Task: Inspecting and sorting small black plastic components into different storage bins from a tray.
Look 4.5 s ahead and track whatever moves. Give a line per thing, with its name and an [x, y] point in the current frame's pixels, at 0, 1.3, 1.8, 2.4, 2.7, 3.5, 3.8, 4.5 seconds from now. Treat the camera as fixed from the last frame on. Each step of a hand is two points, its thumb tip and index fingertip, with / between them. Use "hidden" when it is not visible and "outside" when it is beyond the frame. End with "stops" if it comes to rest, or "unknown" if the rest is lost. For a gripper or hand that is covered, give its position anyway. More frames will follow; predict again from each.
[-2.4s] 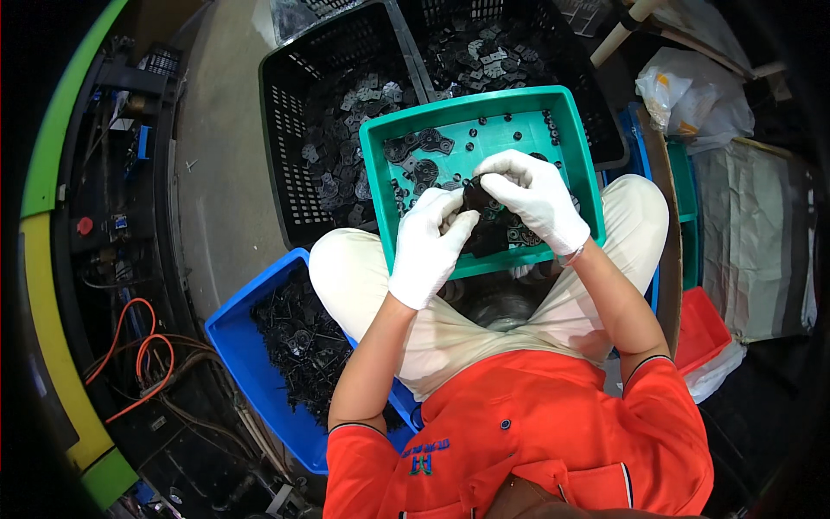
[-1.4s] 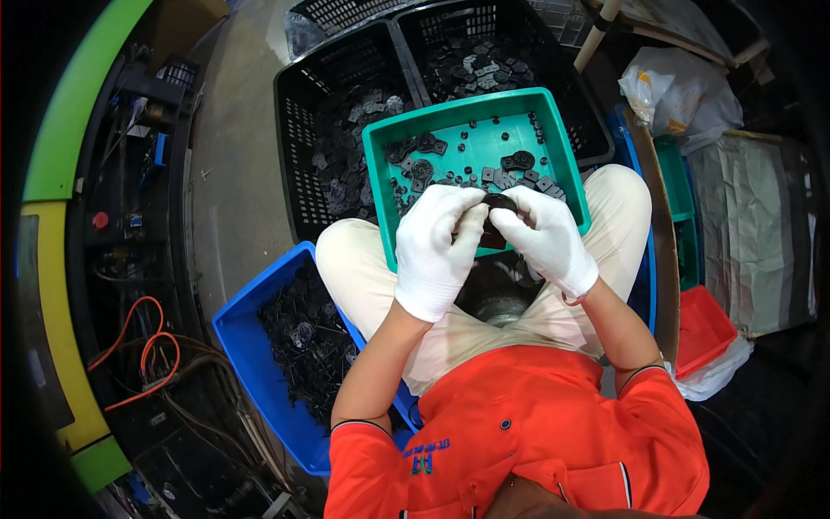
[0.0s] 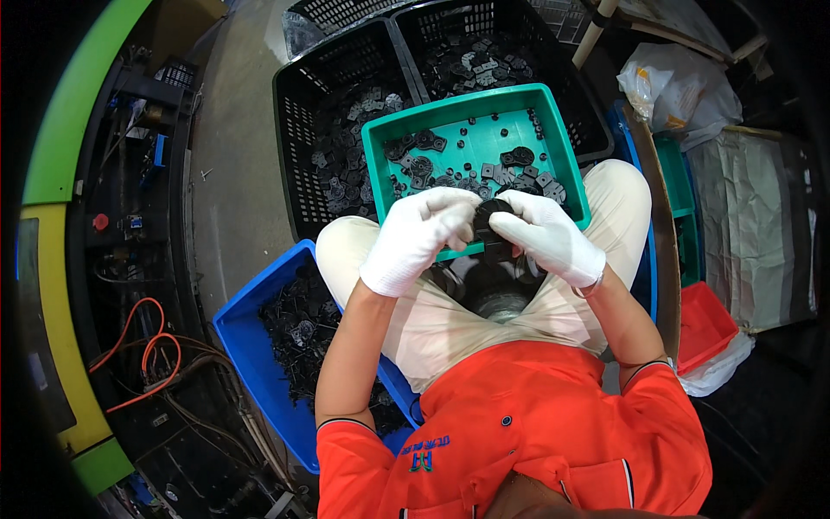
black plastic disc with tab: hidden [442, 149] [436, 166] hidden hidden hidden hidden hidden
black plastic disc with tab: hidden [416, 171] [419, 171] [422, 171] [425, 167] [436, 161] [502, 61] hidden
black plastic disc with tab: [428, 141] [428, 141] [428, 141] [428, 141] [428, 141] [428, 141] [402, 141] [459, 175]
left hand: [466, 207]/[475, 201] [385, 165]/[380, 153] [428, 172]/[424, 156] [428, 190]/[414, 178] [432, 184]/[413, 167] [438, 180]/[448, 161] [417, 163]/[411, 145] [444, 184]/[455, 164]
right hand: [495, 219]/[487, 224] [448, 158]/[454, 154] [451, 172]/[438, 179] [493, 80]/[480, 82] [451, 171]/[447, 165] [449, 179]/[450, 173] [506, 74]/[498, 82] [461, 176]/[461, 194]

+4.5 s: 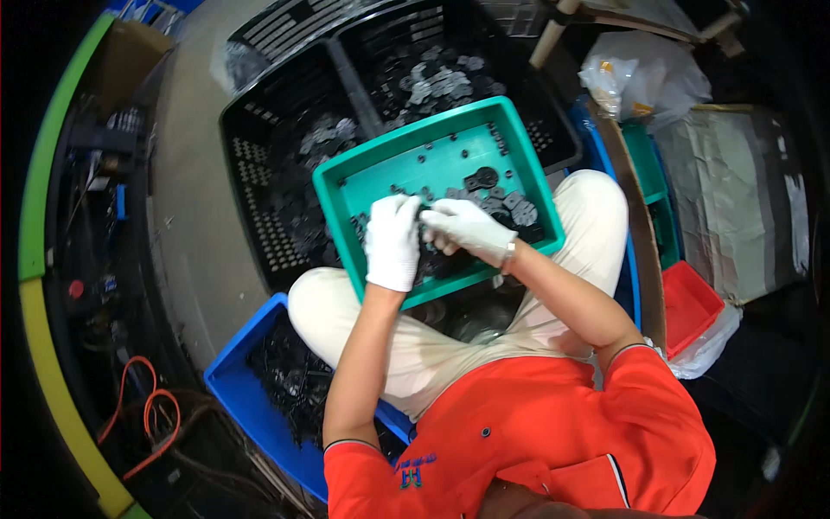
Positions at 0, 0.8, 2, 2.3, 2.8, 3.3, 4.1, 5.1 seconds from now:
black plastic disc with tab: [423, 215] [415, 256] [406, 221] hidden hidden hidden hidden hidden
black plastic disc with tab: hidden hidden hidden [414, 212] [395, 213] [412, 209] [423, 192] [430, 236]
left hand: [408, 222]/[417, 199] [432, 260]/[403, 223] [410, 238]/[392, 212] [303, 192]/[284, 188] [386, 226]/[384, 205] [411, 225]/[405, 207] [411, 245]/[396, 224] [409, 212]/[410, 204]
right hand: [425, 213]/[427, 230] [448, 265]/[429, 240] [434, 227]/[432, 223] [414, 202]/[412, 191] [399, 215]/[400, 201] [428, 235]/[422, 222] [438, 207]/[433, 205] [439, 258]/[459, 262]

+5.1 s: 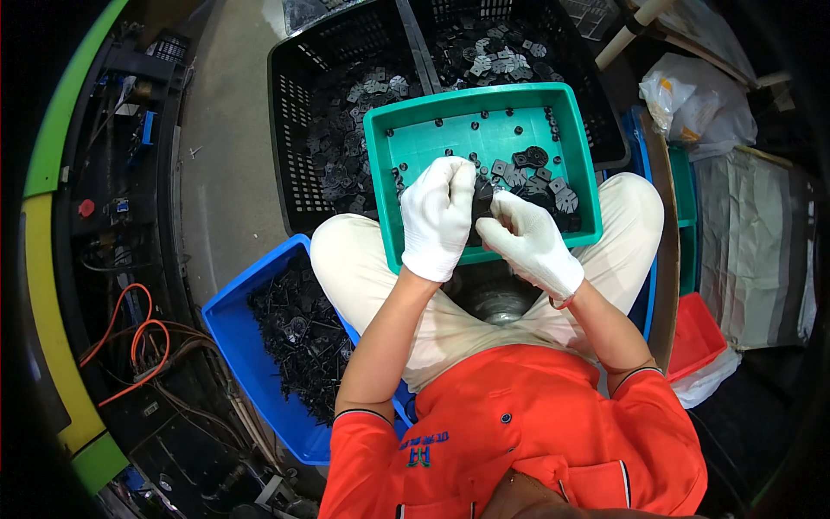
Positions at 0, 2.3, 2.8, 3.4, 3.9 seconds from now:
black plastic disc with tab: hidden hidden hidden [485, 188] [488, 171]
left hand: [466, 170]/[468, 163] [463, 200]/[460, 161] [473, 202]/[463, 168] [385, 152]/[374, 135] [482, 185]/[472, 159]
right hand: [484, 222]/[502, 232] [500, 191]/[495, 187] [493, 204]/[494, 203] [503, 185]/[502, 181] [497, 184]/[506, 182]

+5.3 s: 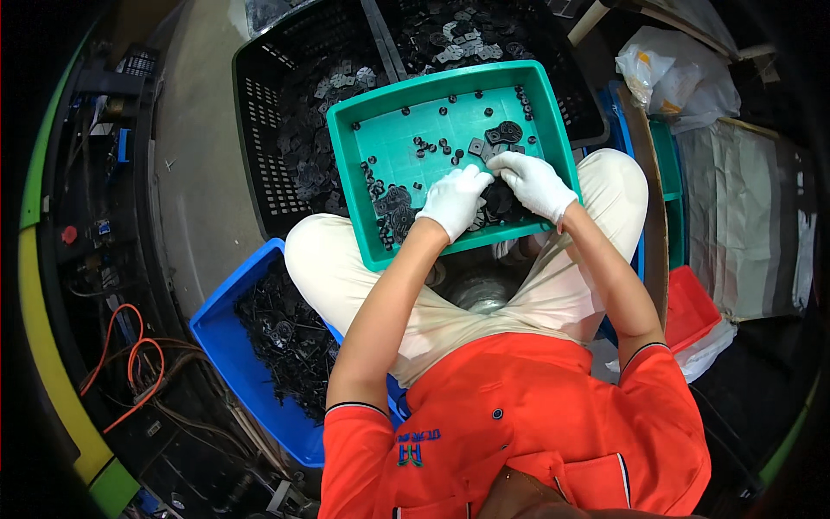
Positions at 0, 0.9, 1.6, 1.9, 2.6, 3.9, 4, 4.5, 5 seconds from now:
black plastic disc with tab: [494, 186] [469, 169] hidden hidden hidden hidden hidden hidden hidden
black plastic disc with tab: [506, 132] [506, 132] [496, 140] [476, 152] [462, 156] hidden hidden hidden hidden
left hand: [478, 201]/[489, 180] [473, 194]/[462, 189] [358, 140]/[349, 127] [469, 160]/[464, 142] [457, 178]/[467, 169] [450, 171]/[442, 157] [444, 175]/[441, 163] [456, 191]/[453, 178] [497, 184]/[498, 162]
right hand: [503, 170]/[493, 164] [481, 172]/[480, 190] [506, 148]/[499, 130] [492, 154]/[487, 143] [473, 177]/[458, 171] [479, 168]/[477, 143] [478, 171]/[474, 151] [469, 184]/[461, 186] [514, 50]/[504, 57]

